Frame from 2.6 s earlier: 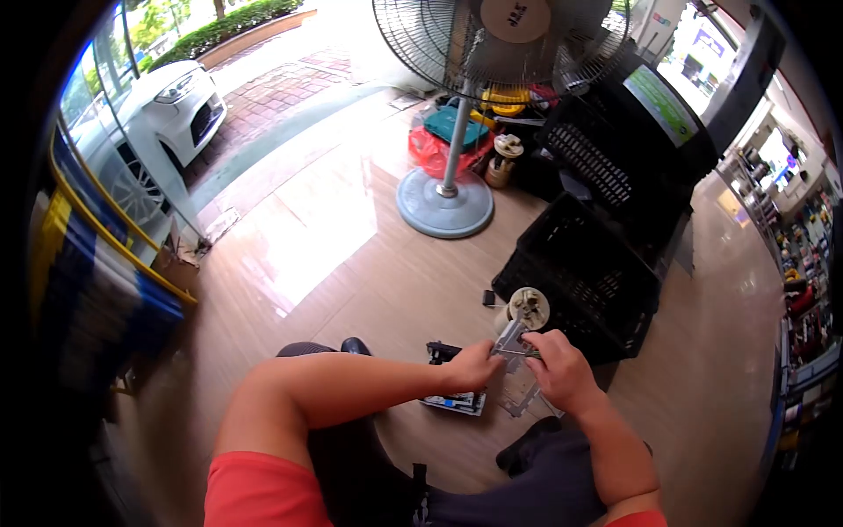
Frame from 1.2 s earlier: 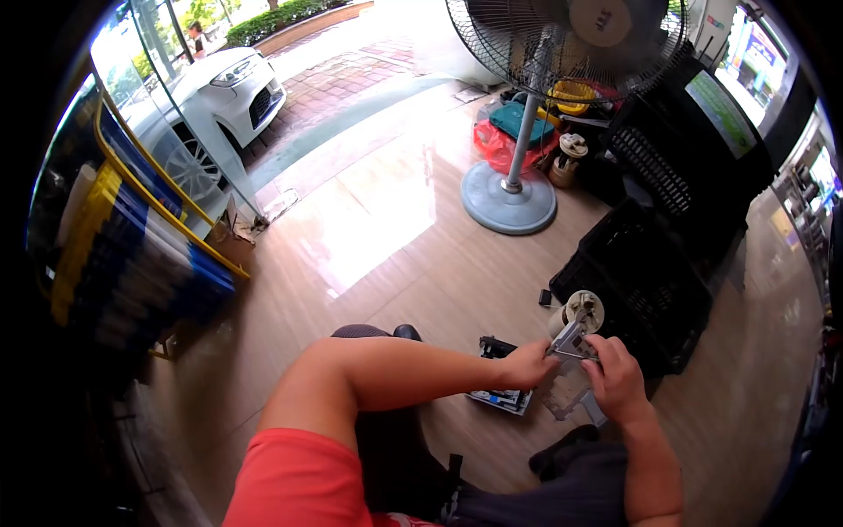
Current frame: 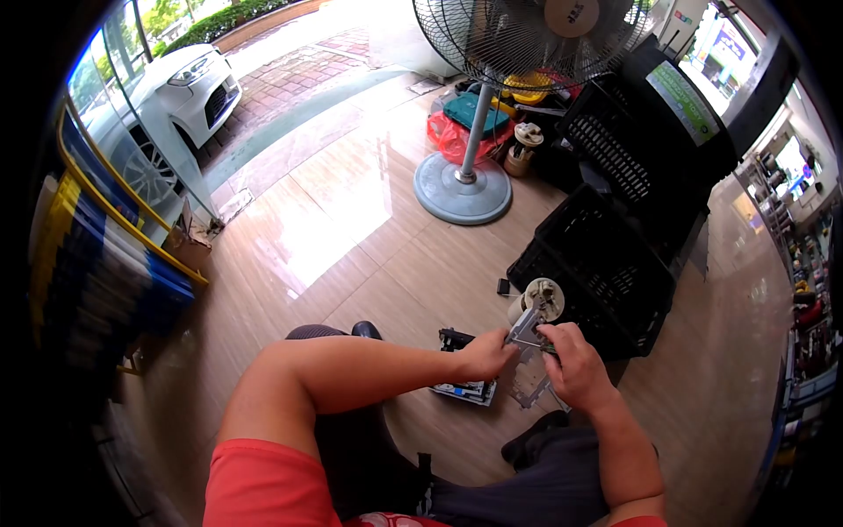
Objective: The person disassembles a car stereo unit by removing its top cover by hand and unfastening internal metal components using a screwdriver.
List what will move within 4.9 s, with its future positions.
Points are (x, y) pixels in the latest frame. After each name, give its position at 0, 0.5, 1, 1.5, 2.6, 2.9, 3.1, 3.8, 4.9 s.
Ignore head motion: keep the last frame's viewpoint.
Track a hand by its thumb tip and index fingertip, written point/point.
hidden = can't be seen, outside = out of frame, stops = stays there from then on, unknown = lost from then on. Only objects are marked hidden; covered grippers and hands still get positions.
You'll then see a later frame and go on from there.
silver metal bracket plate: (532, 357) (532, 357) (530, 357) (531, 360) (508, 356) (505, 382) (506, 400) (521, 385) (528, 419)
green-handled screwdriver: (543, 347) (544, 347) (542, 346) (541, 348) (531, 353) (531, 378) (531, 402) (546, 412) (558, 426)
left hand: (517, 347)/(510, 347) (516, 347)/(509, 348) (516, 346)/(508, 348) (516, 347)/(510, 346) (499, 348)/(493, 343) (494, 374)/(488, 368) (497, 394)/(490, 387) (512, 381)/(512, 365) (517, 413)/(512, 409)
right hand: (549, 358)/(544, 328) (546, 357)/(546, 329) (544, 356)/(548, 346) (547, 356)/(544, 342) (542, 364)/(540, 355) (540, 389)/(538, 381) (538, 412)/(537, 402) (554, 424)/(554, 416) (555, 436)/(559, 423)

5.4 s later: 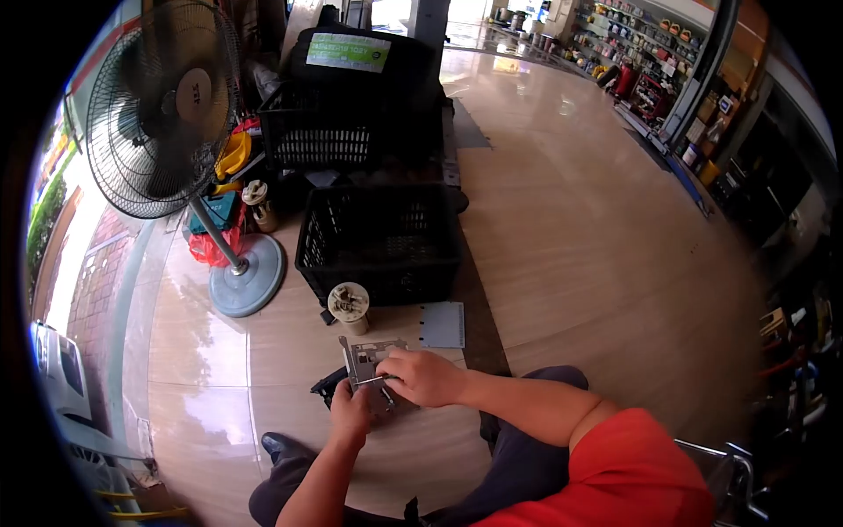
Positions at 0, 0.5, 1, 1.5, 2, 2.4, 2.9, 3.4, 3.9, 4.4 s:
green-handled screwdriver: (385, 377) (381, 372) (381, 366) (377, 363) (378, 366) (377, 366) (374, 369) (373, 362) (374, 368) (373, 371)
right hand: (391, 385)/(383, 375) (393, 377)/(384, 367) (389, 371)/(379, 362) (388, 368)/(379, 357) (383, 371)/(377, 356) (385, 372)/(380, 359) (384, 373)/(377, 363) (381, 365)/(378, 354) (383, 372)/(378, 361) (384, 374)/(377, 366)

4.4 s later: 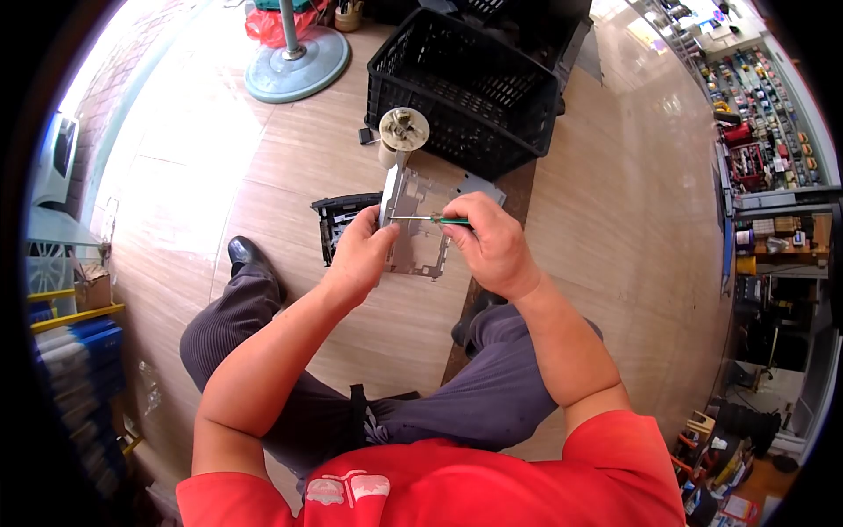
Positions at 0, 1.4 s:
silver metal bracket plate: (416, 224) (406, 208)
left hand: (395, 225)/(397, 213) (382, 216)/(374, 192)

